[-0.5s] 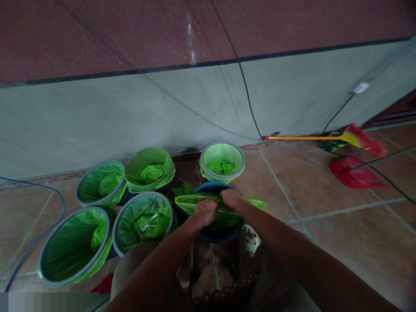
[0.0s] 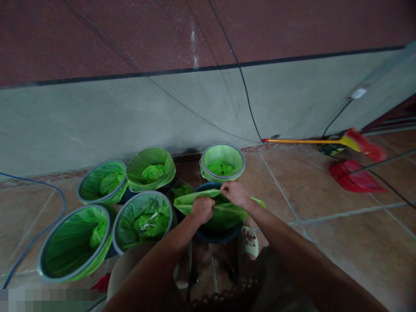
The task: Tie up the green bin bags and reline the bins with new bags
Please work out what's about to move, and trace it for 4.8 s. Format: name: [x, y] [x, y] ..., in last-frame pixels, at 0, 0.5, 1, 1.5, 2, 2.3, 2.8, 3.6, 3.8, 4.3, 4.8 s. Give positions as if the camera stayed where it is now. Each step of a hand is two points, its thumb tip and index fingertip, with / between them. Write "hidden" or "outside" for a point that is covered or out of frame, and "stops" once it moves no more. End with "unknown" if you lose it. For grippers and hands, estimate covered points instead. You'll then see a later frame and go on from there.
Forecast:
filled green drawstring bin bag: [220, 211] [219, 213] [217, 209] [216, 209] [219, 205] [218, 203] [215, 208] [216, 208] [214, 211] [211, 219] [214, 214]
left hand: [211, 208]/[212, 211] [213, 203]/[214, 204] [211, 197]/[210, 192] [210, 195]/[212, 189] [211, 189]/[216, 187] [205, 188]/[210, 185] [207, 191]/[208, 193] [205, 183]/[210, 185] [194, 170]/[196, 172] [201, 166]/[204, 170] [215, 188]/[220, 191]
right hand: [224, 191]/[221, 193] [224, 190]/[220, 191] [222, 187]/[219, 189] [220, 188]/[217, 186] [221, 172]/[218, 173] [228, 168]/[224, 172] [216, 194]/[215, 197] [223, 192]/[224, 197] [224, 180]/[222, 184] [205, 196]/[206, 199] [224, 173]/[223, 169]

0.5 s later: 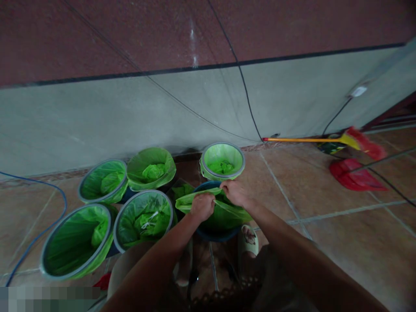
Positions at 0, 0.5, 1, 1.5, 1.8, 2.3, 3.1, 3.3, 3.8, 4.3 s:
filled green drawstring bin bag: [218, 211] [217, 208] [216, 207] [219, 202] [217, 201] [214, 206] [216, 206] [214, 209] [211, 216] [214, 211]
left hand: [213, 202]/[214, 202] [210, 195]/[210, 191] [210, 193]/[212, 187] [211, 187]/[216, 185] [205, 186]/[210, 184] [207, 189]/[208, 191] [205, 181]/[210, 183] [193, 168]/[196, 170] [201, 164]/[203, 168] [214, 186]/[220, 190]
right hand: [224, 189]/[219, 190] [222, 185]/[219, 188] [220, 186]/[217, 184] [220, 170]/[218, 171] [227, 166]/[224, 170] [216, 192]/[215, 195] [223, 190]/[224, 195] [223, 178]/[222, 182] [205, 194]/[206, 197] [224, 171]/[222, 168]

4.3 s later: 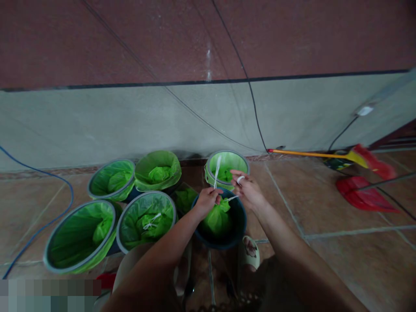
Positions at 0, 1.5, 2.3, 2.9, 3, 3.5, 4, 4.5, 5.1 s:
left hand: [219, 192]/[225, 196] [217, 195]/[223, 195] [216, 190]/[220, 191] [216, 191]/[220, 193] [217, 193]/[222, 194] [217, 193]/[216, 200] [225, 199]/[225, 197] [219, 190]/[218, 190] [216, 192]/[222, 190]
right hand: [230, 177]/[228, 174] [217, 197]/[217, 199] [228, 181]/[229, 188] [227, 183]/[229, 195] [222, 184]/[224, 197] [225, 187]/[229, 194] [219, 192]/[213, 192] [222, 195]/[224, 200] [222, 192]/[222, 197]

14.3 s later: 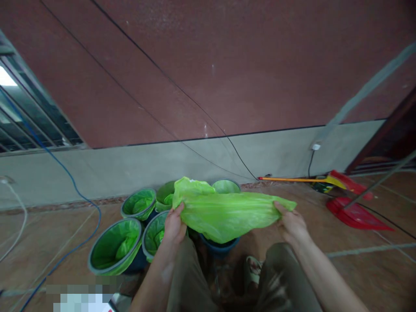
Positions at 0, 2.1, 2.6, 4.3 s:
empty green bin bag: [226, 212] [220, 212] [204, 213] [228, 199]
left hand: [189, 203]/[187, 199] [186, 217]/[183, 210] [189, 216]/[189, 207] [159, 197]/[159, 180]
right hand: [268, 202]/[271, 204] [261, 202]/[260, 200] [220, 236]/[221, 216] [282, 198]/[285, 181]

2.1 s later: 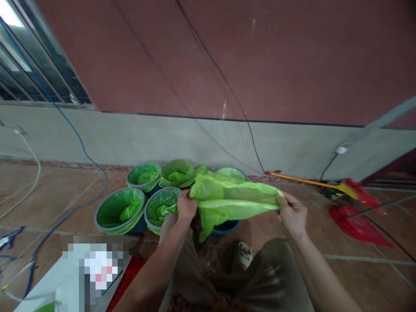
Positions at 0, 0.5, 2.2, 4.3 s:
empty green bin bag: [228, 198] [211, 196] [244, 187] [186, 246]
left hand: [192, 197]/[189, 189] [195, 196]/[198, 188] [168, 171]/[171, 154] [155, 238]/[152, 233]
right hand: [275, 196]/[274, 194] [224, 221]/[227, 202] [306, 197]/[314, 179] [209, 219]/[210, 215]

